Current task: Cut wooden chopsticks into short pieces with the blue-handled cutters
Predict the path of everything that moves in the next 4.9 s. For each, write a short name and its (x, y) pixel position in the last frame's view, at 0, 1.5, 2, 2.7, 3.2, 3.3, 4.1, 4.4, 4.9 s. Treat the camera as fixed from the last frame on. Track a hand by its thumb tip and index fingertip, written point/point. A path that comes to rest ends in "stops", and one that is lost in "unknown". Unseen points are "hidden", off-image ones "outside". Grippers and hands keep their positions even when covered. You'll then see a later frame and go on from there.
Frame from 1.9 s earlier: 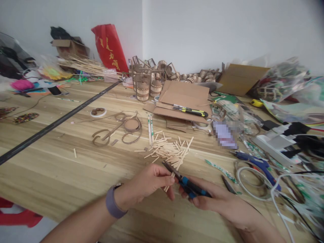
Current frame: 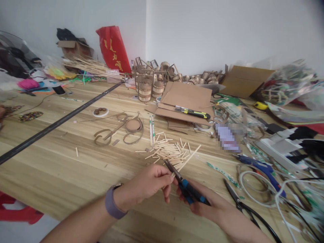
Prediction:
blue-handled cutters: (185, 184) (189, 177) (188, 178) (188, 187) (191, 182) (185, 183) (195, 187) (194, 193) (191, 194)
wooden chopstick: (183, 165) (198, 176) (196, 176) (189, 183) (176, 170) (176, 169) (172, 159) (180, 167) (185, 176)
short wooden stick piece: (171, 178) hidden hidden hidden (170, 181) (170, 183) (165, 170) (169, 179) (173, 187)
left hand: (179, 176)/(173, 190) (175, 181)/(171, 192) (175, 185)/(172, 195) (185, 186)/(182, 194) (183, 176)/(179, 186) (183, 175)/(178, 183) (174, 167)/(172, 176) (179, 178)/(172, 190) (187, 187)/(181, 198)
right hand: (190, 206)/(174, 182) (185, 180)/(187, 178) (185, 181)/(189, 185) (186, 195)/(178, 185) (180, 186)/(182, 169) (174, 189)/(180, 169) (189, 190)/(185, 194) (188, 196)/(183, 203) (186, 200)/(176, 196)

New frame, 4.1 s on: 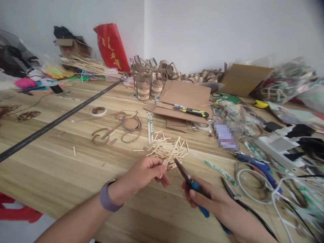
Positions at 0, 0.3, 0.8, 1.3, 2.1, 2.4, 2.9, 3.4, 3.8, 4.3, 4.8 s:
blue-handled cutters: (192, 185) (191, 191) (188, 192) (189, 192) (187, 192) (187, 190) (188, 191) (188, 190) (187, 191) (205, 183) (186, 178)
wooden chopstick: (170, 157) (177, 166) (182, 174) (184, 175) (184, 176) (182, 175) (184, 176) (185, 175) (185, 175) (181, 174) (188, 178)
short wooden stick piece: (163, 169) (166, 177) (170, 185) (171, 186) (172, 184) (171, 182) (174, 181) (174, 180) (173, 180) hidden hidden
left hand: (171, 166)/(169, 174) (176, 176)/(169, 188) (183, 185)/(177, 196) (184, 187)/(178, 198) (181, 186)/(172, 204) (179, 185)/(174, 193) (180, 180)/(177, 193) (181, 179)/(176, 194) (180, 180)/(175, 194) (174, 176)/(171, 188) (171, 184)/(172, 190)
right hand: (186, 188)/(182, 192) (185, 194)/(180, 201) (182, 198)/(173, 194) (183, 201)/(177, 199) (182, 202)/(181, 203) (180, 200)/(178, 201) (183, 201)/(178, 202) (184, 202)/(181, 201) (184, 200)/(181, 201) (192, 179)/(190, 174) (182, 180)/(184, 183)

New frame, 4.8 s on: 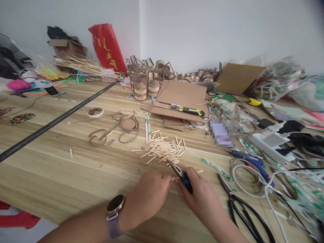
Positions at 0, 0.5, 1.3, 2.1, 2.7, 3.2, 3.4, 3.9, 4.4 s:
blue-handled cutters: (183, 176) (183, 177) (184, 190) (185, 186) (191, 180) (178, 184) (178, 181) (186, 182) (185, 184)
wooden chopstick: (185, 175) (185, 176) (195, 176) (174, 178) (169, 163) (169, 164) (168, 162) (171, 172) (177, 172)
short wooden stick piece: hidden hidden hidden hidden (168, 171) (170, 174) (168, 172) (167, 178) (170, 180)
left hand: (168, 182)/(170, 188) (171, 183)/(171, 188) (164, 161)/(165, 163) (180, 188)/(176, 193) (176, 171)/(175, 181) (177, 172)/(178, 178) (175, 169)/(175, 176) (174, 179)/(172, 184) (176, 185)/(175, 192)
right hand: (179, 178)/(181, 180) (180, 179)/(182, 183) (189, 196)/(176, 187) (177, 189)/(179, 170) (175, 183)/(182, 173) (178, 193)/(168, 188) (180, 202)/(171, 190) (188, 201)/(181, 194) (191, 206)/(182, 198)

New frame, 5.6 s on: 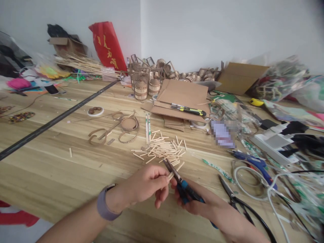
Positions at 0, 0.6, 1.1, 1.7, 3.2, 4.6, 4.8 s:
blue-handled cutters: (183, 186) (182, 186) (203, 173) (180, 177) (205, 180) (181, 183) (181, 183)
wooden chopstick: (175, 172) (175, 172) (174, 171) (172, 179) (188, 191) (170, 183) (168, 182)
short wooden stick piece: (169, 178) (169, 176) hidden hidden hidden (167, 184) (166, 182)
left hand: (175, 179)/(173, 188) (173, 178)/(173, 188) (168, 173)/(167, 183) (166, 181)/(165, 190) (173, 168)/(169, 182) (178, 175)/(176, 183) (177, 171)/(175, 182)
right hand: (185, 206)/(172, 186) (183, 204)/(176, 199) (189, 174)/(188, 164) (178, 181)/(178, 180) (187, 192)/(190, 192) (170, 190)/(171, 176) (169, 189)/(171, 173)

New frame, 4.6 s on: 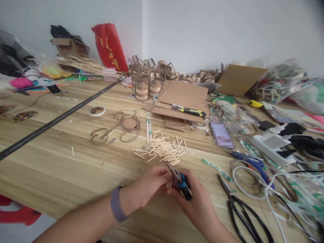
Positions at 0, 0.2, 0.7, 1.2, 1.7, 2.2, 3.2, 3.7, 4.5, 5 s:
blue-handled cutters: (181, 182) (182, 182) (187, 172) (187, 172) (185, 174) (191, 173) (214, 170) (203, 171) (179, 181) (286, 174)
wooden chopstick: (171, 182) (169, 180) (161, 161) hidden hidden hidden hidden hidden hidden hidden
green-printed chopstick wrapper: (148, 128) (148, 128) (148, 128) (148, 128) (149, 124) (141, 121) (194, 177) (190, 175) (174, 181) hidden
wooden chopstick: hidden hidden hidden hidden hidden hidden hidden (191, 170) (180, 208) (160, 157)
wooden chopstick: hidden hidden hidden hidden hidden hidden hidden hidden (182, 216) (165, 171)
left hand: (179, 173)/(176, 181) (178, 169)/(176, 180) (155, 148)/(159, 152) (148, 134)/(145, 136) (147, 135)/(143, 131) (141, 128)/(137, 132) (181, 193)/(174, 202) (181, 186)/(173, 197) (172, 162)/(168, 174) (155, 144)/(155, 152)
right hand: (170, 188)/(172, 175) (169, 188)/(172, 172) (179, 177)/(180, 172) (181, 176)/(181, 176) (180, 178)/(180, 178) (185, 175)/(183, 175) (205, 162)/(202, 171) (194, 165)/(191, 175) (171, 188)/(167, 164) (276, 178)/(275, 164)

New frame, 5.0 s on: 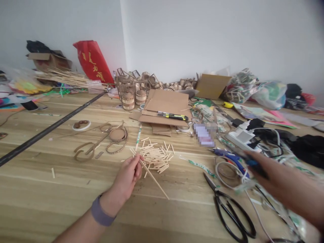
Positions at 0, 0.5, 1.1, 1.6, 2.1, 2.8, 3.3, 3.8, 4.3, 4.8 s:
blue-handled cutters: (251, 163) (255, 149) (172, 173) (184, 165) (186, 169) (179, 173) (173, 179) (185, 178) (180, 183) (174, 187)
short wooden stick piece: hidden hidden hidden hidden hidden (167, 192) (161, 181) (155, 174) (154, 172) (160, 184)
wooden chopstick: (148, 165) (154, 172) (166, 176) (177, 163) (180, 164) (171, 164) (158, 158) (158, 156) (158, 155) (169, 166)
wooden chopstick: (153, 178) (159, 185) (160, 177) (161, 171) stops
left hand: (142, 153)/(143, 161) (150, 158)/(152, 168) (146, 156)/(149, 165) unknown
right hand: (245, 168)/(242, 156) (224, 161)/(232, 163) (168, 178)/(170, 186) (174, 168)/(172, 167) (175, 170)/(175, 171) (167, 176)/(169, 177) (163, 189)/(163, 179) (180, 183)/(174, 182) (179, 194)/(173, 192) (176, 200)/(170, 198)

